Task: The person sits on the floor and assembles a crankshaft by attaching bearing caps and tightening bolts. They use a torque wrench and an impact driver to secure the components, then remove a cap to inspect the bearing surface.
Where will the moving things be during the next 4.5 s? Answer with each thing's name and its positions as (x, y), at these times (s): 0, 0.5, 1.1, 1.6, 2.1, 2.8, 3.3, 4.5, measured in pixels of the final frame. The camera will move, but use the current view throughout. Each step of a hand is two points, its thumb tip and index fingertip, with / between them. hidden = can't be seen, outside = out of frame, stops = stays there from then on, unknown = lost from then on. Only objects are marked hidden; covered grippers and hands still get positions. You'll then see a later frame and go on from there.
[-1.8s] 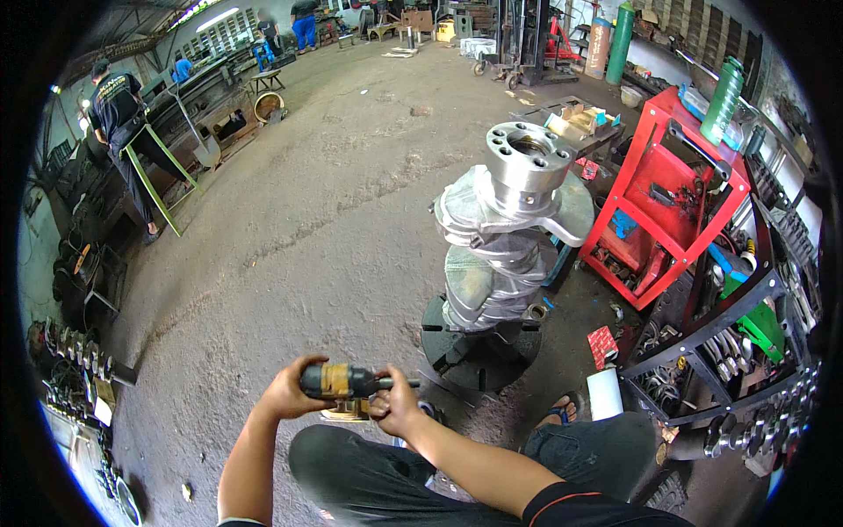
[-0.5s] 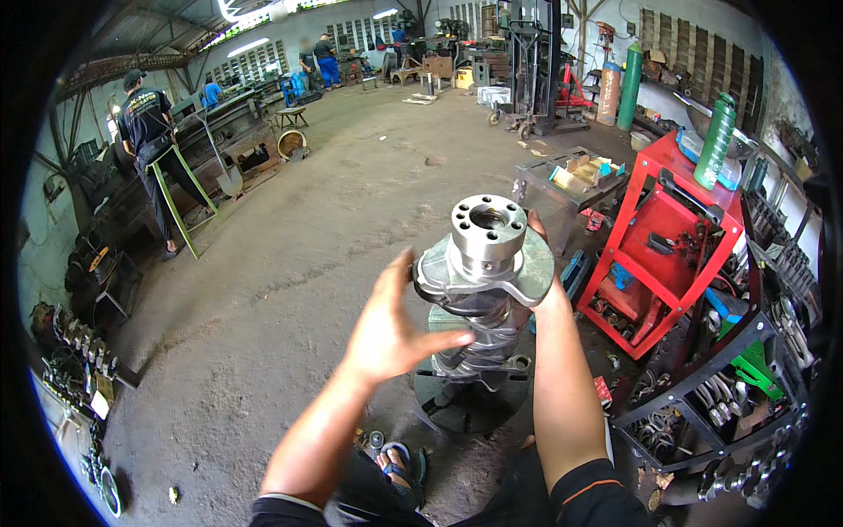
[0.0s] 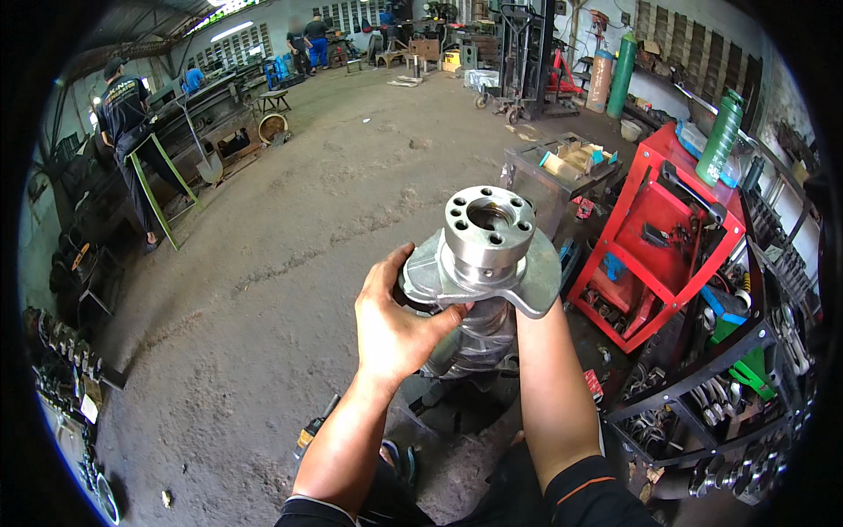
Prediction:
teal-handled pliers: hidden hidden (414, 452) (418, 459) (352, 379) (283, 368) (280, 373) (290, 365)
left hand: (459, 306)/(409, 252) (455, 318)/(387, 255) (422, 464)/(398, 456) (421, 473)/(401, 458) (361, 377)/(359, 368) (318, 347)/(279, 344) (314, 348)/(283, 342) (326, 345)/(295, 334)
right hand: (533, 202)/(491, 203) (533, 195)/(494, 195) (544, 196)/(507, 191) (569, 207)/(541, 194) (571, 215)/(534, 195) (573, 215)/(531, 194) stops

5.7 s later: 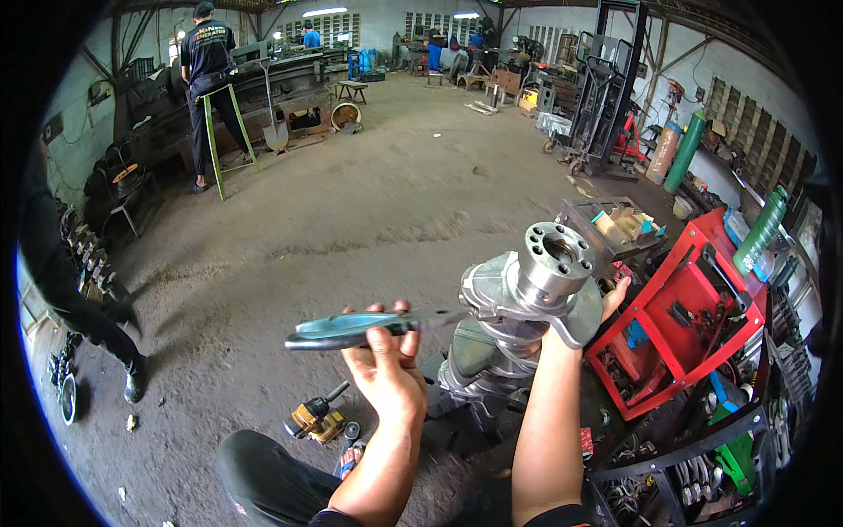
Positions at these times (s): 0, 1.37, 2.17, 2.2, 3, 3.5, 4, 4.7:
teal-handled pliers: (366, 328) (416, 497) stops
semicircular steel bearing cap: (474, 307) (474, 307) (421, 287) (413, 290) (322, 377) (334, 435) (346, 472) (393, 470)
steel connecting rod: hidden hidden (598, 301) (601, 305) (689, 348) (654, 384) (670, 388) (679, 408)
left hand: (375, 328)/(346, 311) (486, 346)/(436, 261) (462, 321)/(432, 261) (453, 329)/(427, 260) (335, 481)/(372, 310) outside/(354, 345) outside/(376, 386) outside/(407, 386)
right hand: (628, 278)/(582, 246) (607, 264)/(568, 251) (638, 295)/(619, 300) (643, 300)/(624, 303) (725, 348)/(710, 343) (710, 347)/(690, 352) (716, 353)/(697, 347) (726, 369)/(706, 358)

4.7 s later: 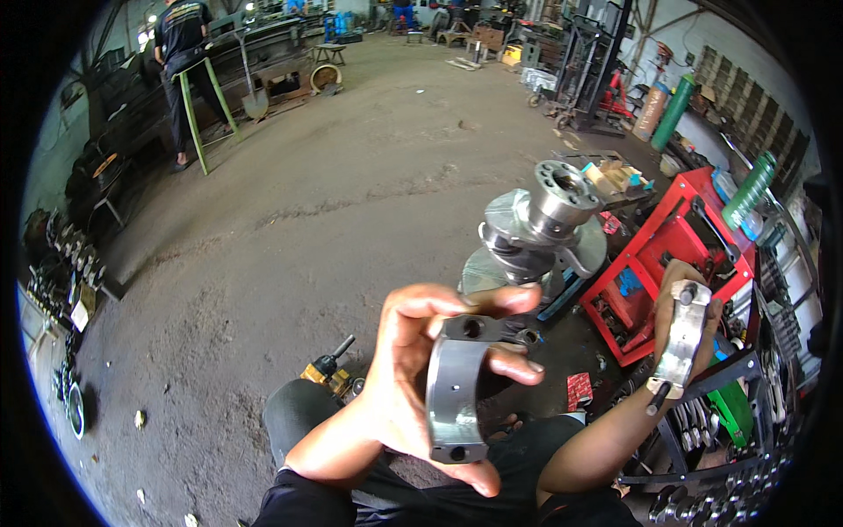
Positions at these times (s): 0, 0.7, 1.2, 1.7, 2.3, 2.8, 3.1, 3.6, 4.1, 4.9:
semicircular steel bearing cap: (456, 389) (467, 367) (472, 382) (472, 379) (465, 363) (468, 353) (465, 354) (461, 348) (476, 354) (444, 378)
steel connecting rod: (682, 339) (671, 346) (659, 373) (625, 325) (611, 317) (604, 315) (601, 312) (598, 312) (585, 315) (575, 350)
left hand: (472, 501)/(460, 300) (489, 464)/(456, 280) (500, 469)/(472, 303) (522, 464)/(480, 308) (529, 435)/(487, 297) (536, 420)/(487, 300) (530, 414)/(483, 301) (529, 415)/(479, 300) (537, 424)/(488, 288) (309, 396)/(362, 213)
right hand: (722, 303)/(703, 293) (719, 309)/(697, 293) (728, 296)/(708, 293) (708, 282)/(674, 291) (702, 271)/(664, 284) (702, 266)/(663, 277) (700, 263)/(663, 272) (699, 262)/(661, 270) (685, 257)/(651, 273) (647, 289)/(615, 338)

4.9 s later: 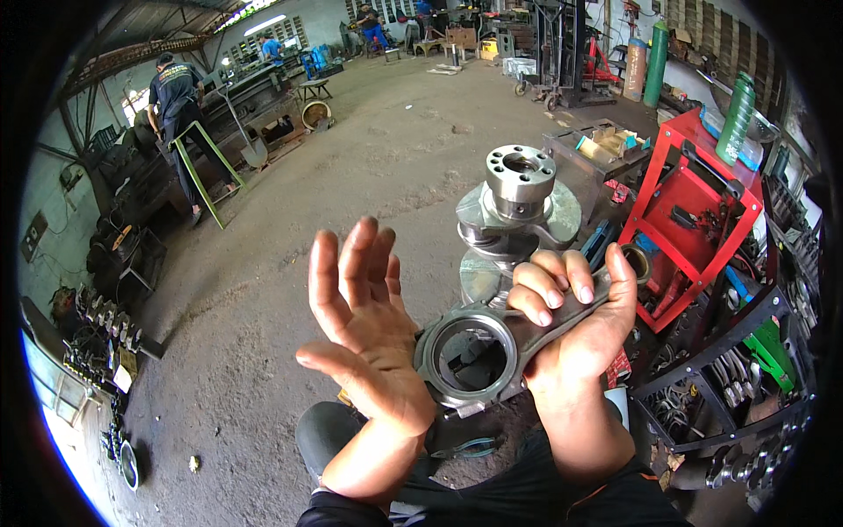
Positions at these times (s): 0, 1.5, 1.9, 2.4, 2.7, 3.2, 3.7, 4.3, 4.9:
semicircular steel bearing cap: (431, 366) (478, 408) (489, 408) (491, 406) (470, 406) (482, 405) (505, 410) stops
steel connecting rod: (553, 321) (539, 375) (547, 375) (550, 372) (536, 376) (546, 375) (557, 374) stops
small steel nut: hidden (442, 385) (461, 385) (459, 382) (453, 386) (461, 381) (471, 384) (465, 387) (465, 390)
left hand: (288, 377)/(320, 237) (438, 397)/(434, 386) (454, 397)/(453, 388) (456, 394)/(456, 376) (448, 394)/(451, 382) (459, 394)/(457, 377) (467, 398)/(471, 381) (463, 401)/(468, 382) (454, 400)/(465, 378)
right hand: (619, 246)/(591, 302) (574, 335)/(550, 355) (576, 336)/(557, 355) (580, 332)/(559, 353) (576, 335)/(554, 359) (583, 334)/(561, 357) stops

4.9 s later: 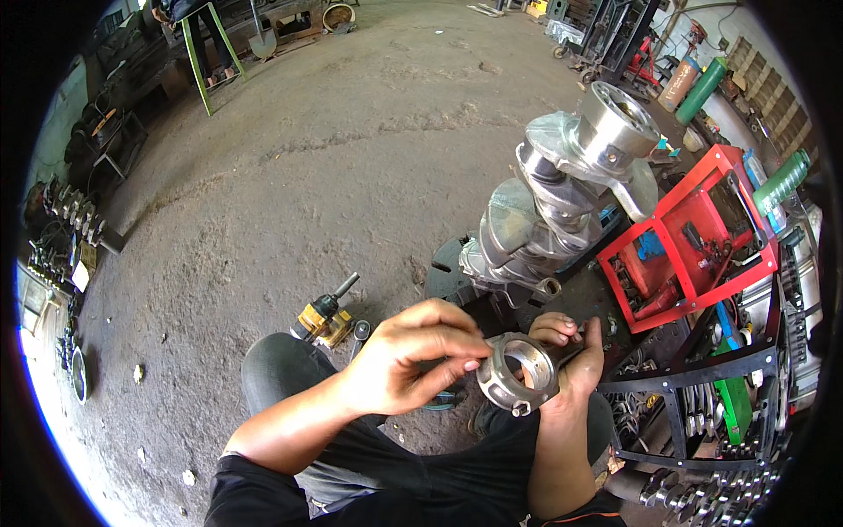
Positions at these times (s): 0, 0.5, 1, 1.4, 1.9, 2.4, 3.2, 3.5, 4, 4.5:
semicircular steel bearing cap: (495, 383) (495, 383) (497, 381) (497, 380) (498, 379) (496, 380) (488, 381) (428, 422) (416, 422) (474, 354)
steel connecting rod: (561, 354) (561, 354) (562, 352) (563, 353) (564, 352) (564, 350) (558, 348) (505, 364) (493, 367) (539, 347)
small steel nut: hidden hidden hidden hidden hidden hidden hidden (494, 339) (486, 352) (476, 367)
left hand: (463, 368)/(487, 344) (455, 357)/(475, 325) (452, 382)/(472, 318) (433, 407)/(466, 312) (435, 412)/(474, 313) (433, 400)/(463, 300) (441, 360)/(466, 304) (461, 350)/(476, 329) (459, 347)/(466, 326) (465, 379)/(472, 362)
right hand: (597, 314)/(580, 339) (597, 314)/(578, 338) (600, 315)/(579, 338) (602, 316)/(582, 340) (603, 316)/(582, 340) (601, 314)/(581, 338) (605, 308)/(579, 339) (557, 303)/(529, 348) (543, 307)/(516, 346) (594, 313)/(568, 334)

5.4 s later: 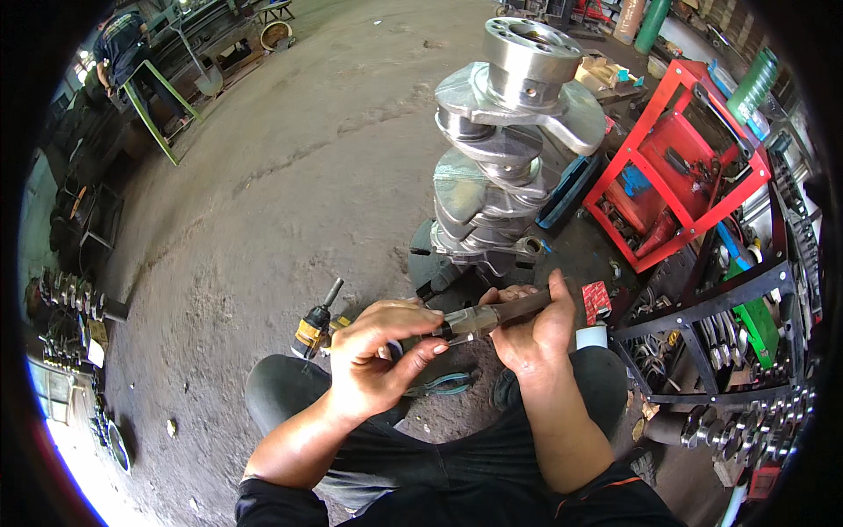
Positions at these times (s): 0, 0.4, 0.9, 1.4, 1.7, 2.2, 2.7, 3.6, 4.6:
left hand: (448, 352)/(434, 328) (445, 355)/(441, 333) (440, 354)/(431, 336) (442, 354)/(438, 328) (446, 360)/(436, 331) (442, 353)/(437, 320) (438, 354)/(429, 303) (439, 353)/(413, 278) (438, 352)/(413, 280)

